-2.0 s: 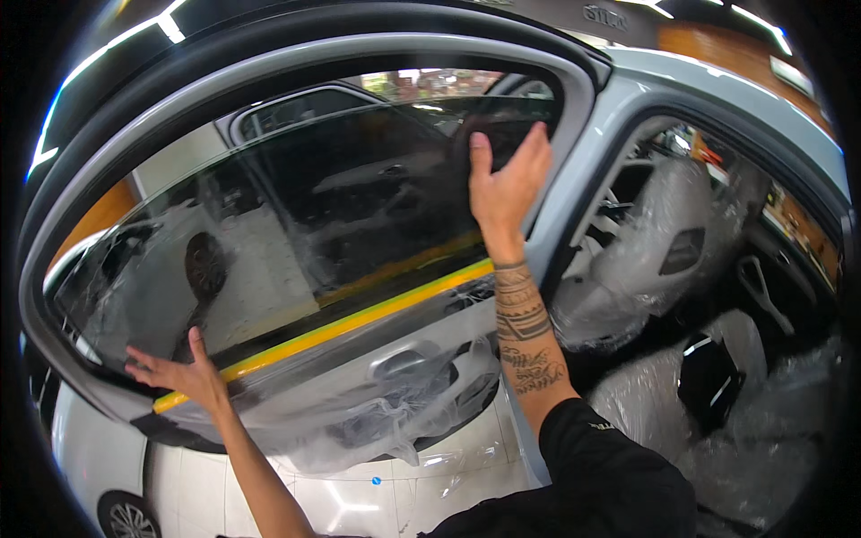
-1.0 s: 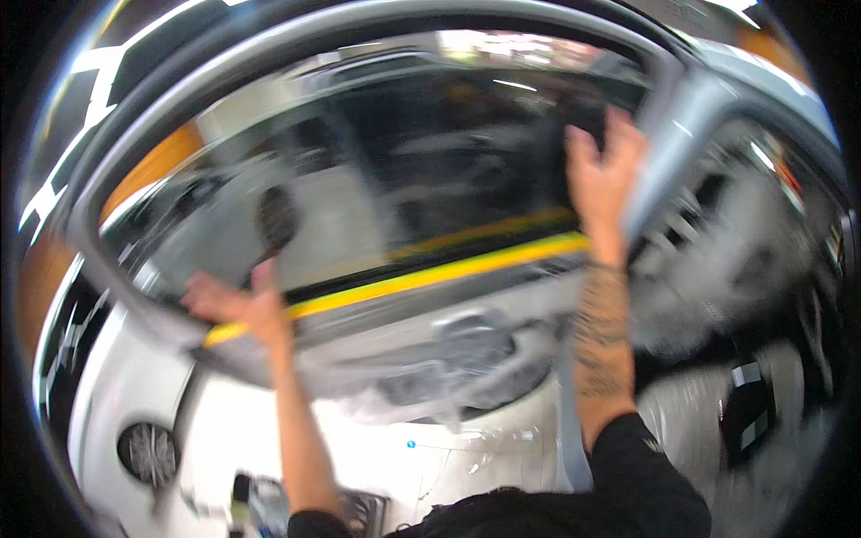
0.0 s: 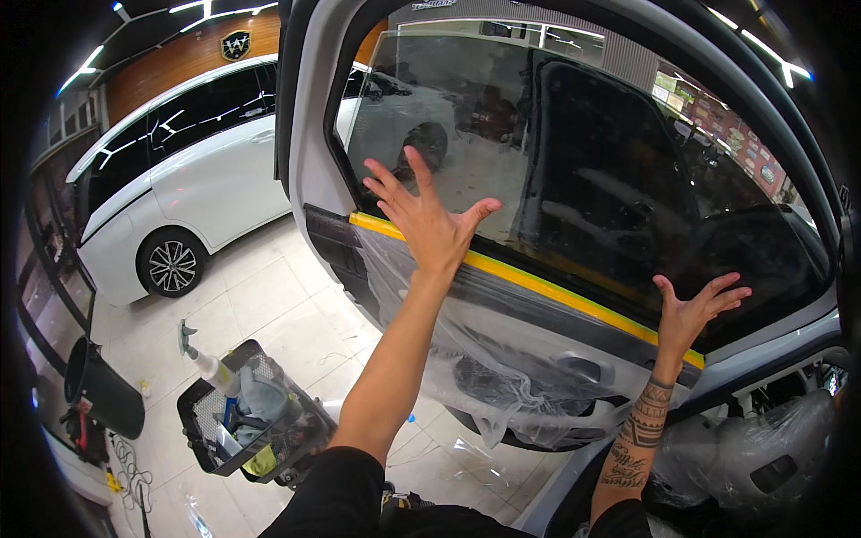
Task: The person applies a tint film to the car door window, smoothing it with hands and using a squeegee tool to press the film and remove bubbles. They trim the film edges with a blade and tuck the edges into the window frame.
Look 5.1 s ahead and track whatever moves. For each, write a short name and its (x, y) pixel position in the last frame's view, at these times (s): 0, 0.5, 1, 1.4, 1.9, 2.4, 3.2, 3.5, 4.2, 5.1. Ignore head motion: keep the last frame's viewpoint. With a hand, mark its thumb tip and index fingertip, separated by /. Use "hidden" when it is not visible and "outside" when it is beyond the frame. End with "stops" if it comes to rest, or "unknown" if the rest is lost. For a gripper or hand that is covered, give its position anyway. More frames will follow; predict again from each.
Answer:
dark window tint film: (572, 175) (570, 164) (579, 157) (575, 157) (573, 154) (604, 173) (652, 208) (611, 202) (587, 216) (612, 201)
left hand: (503, 206)/(406, 148) (502, 198)/(404, 149) (489, 190)/(396, 146) (490, 188)/(395, 146) (493, 183)/(394, 140) unknown
right hand: (662, 271)/(735, 270) (422, 151)/(406, 113) (416, 148)/(380, 107) (419, 147)/(381, 105) unknown

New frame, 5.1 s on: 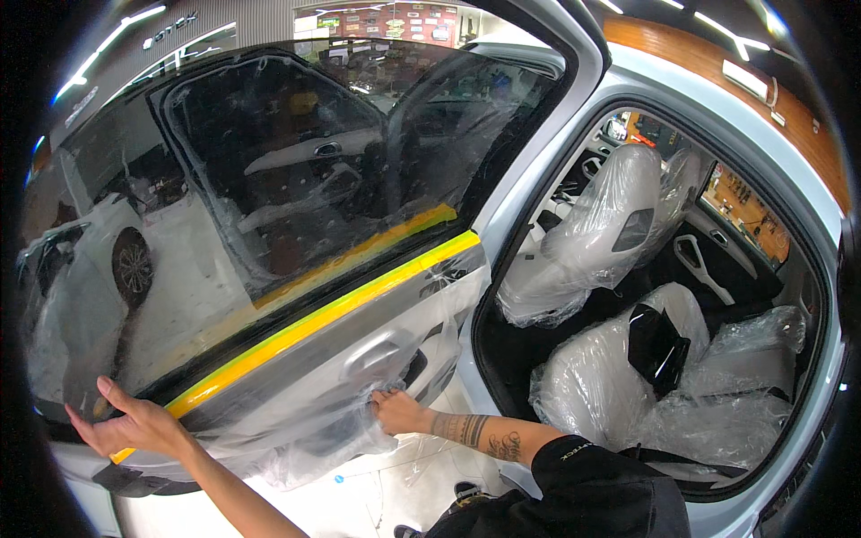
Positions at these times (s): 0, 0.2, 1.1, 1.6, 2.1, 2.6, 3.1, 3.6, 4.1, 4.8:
dark window tint film: (256, 202) (255, 206) (246, 245) (163, 272) (140, 294) (146, 285) (153, 280) (238, 258) (259, 226) (296, 201)
left hand: (102, 374)/(68, 402) (104, 370)/(67, 398) (102, 384)/(68, 408) (123, 373)/(81, 394) (183, 321)/(77, 359) (187, 327)/(75, 372) (182, 337)/(75, 381) (158, 353)/(77, 403) (157, 346)/(75, 394) (124, 364)/(65, 405)
right hand: (386, 423)/(383, 411) (386, 423)/(382, 407) (379, 428)/(377, 411) (383, 399)/(384, 385) (346, 293)/(345, 257) (370, 160)/(462, 111) (419, 165)/(484, 143) (464, 180)/(532, 160) (498, 164)/(538, 156) (470, 185)/(520, 150)

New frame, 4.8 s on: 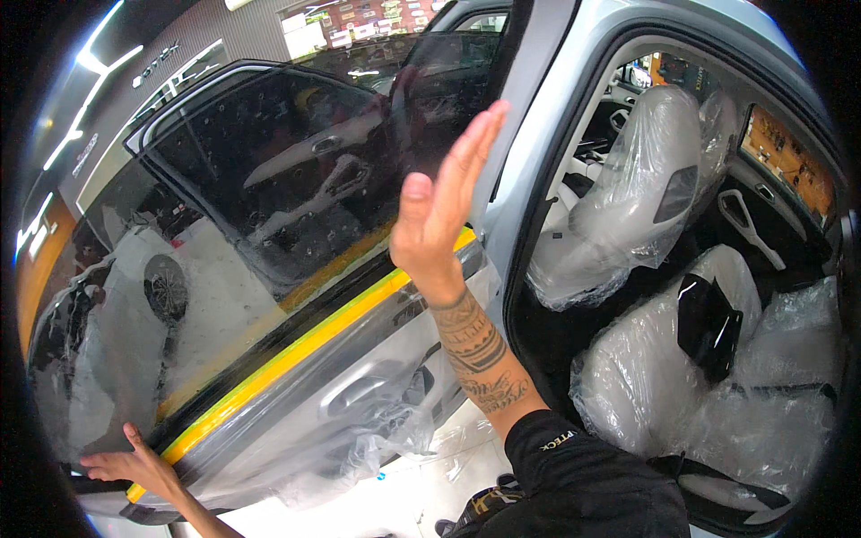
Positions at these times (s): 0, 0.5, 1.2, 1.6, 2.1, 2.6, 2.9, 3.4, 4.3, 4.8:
dark window tint film: (262, 222) (241, 225) (210, 229) (231, 217) (229, 248) (241, 240) (241, 244) (210, 266) (236, 251) (236, 251)
right hand: (406, 182)/(488, 108) (383, 174)/(451, 119) (160, 421)/(98, 393) (111, 434)/(75, 438) (355, 181)/(460, 103) (391, 164)/(472, 106) (396, 173)/(477, 114) (364, 168)/(446, 111) (313, 402)/(255, 270) outside

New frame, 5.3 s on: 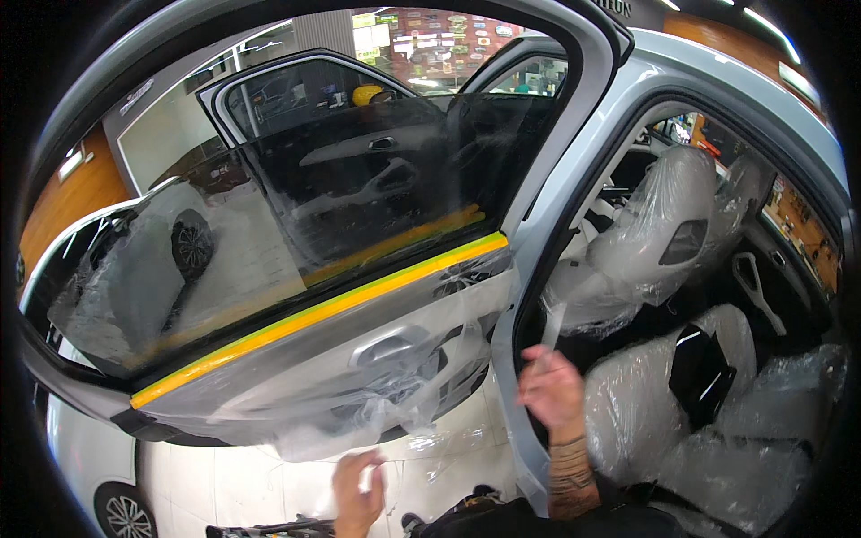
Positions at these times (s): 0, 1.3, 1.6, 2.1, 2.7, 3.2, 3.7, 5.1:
slim silver utility knife: hidden (512, 278) (500, 274) (520, 151) (520, 121) (523, 118) stops
left hand: (377, 469)/(373, 455) (494, 294)/(498, 288) (494, 292)/(492, 288) (495, 177)/(487, 169) (497, 159)/(501, 136) stops
right hand: (548, 377)/(532, 353) (525, 280)/(497, 319) (513, 283)/(482, 308) (514, 188)/(517, 171) (498, 157)/(543, 108) (494, 156)/(542, 109) stops

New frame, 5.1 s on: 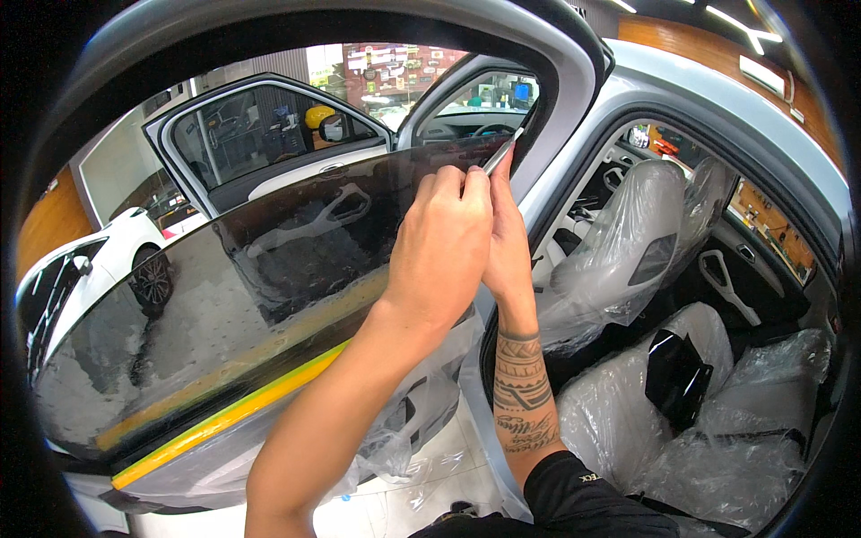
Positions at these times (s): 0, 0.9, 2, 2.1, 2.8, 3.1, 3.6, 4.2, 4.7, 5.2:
slim silver utility knife: (496, 156) (496, 157) (491, 131) (496, 125) (487, 109) hidden hidden hidden hidden hidden
left hand: (468, 215)/(472, 183) (468, 203)/(475, 174) (443, 122)/(460, 112) (443, 112)/(456, 104) (432, 80)/(470, 70) unknown
right hand: (453, 200)/(514, 142) (453, 207)/(512, 141) (457, 220)/(516, 149) (455, 220)/(509, 144) (456, 219)/(506, 143) (460, 220)/(509, 144) stops

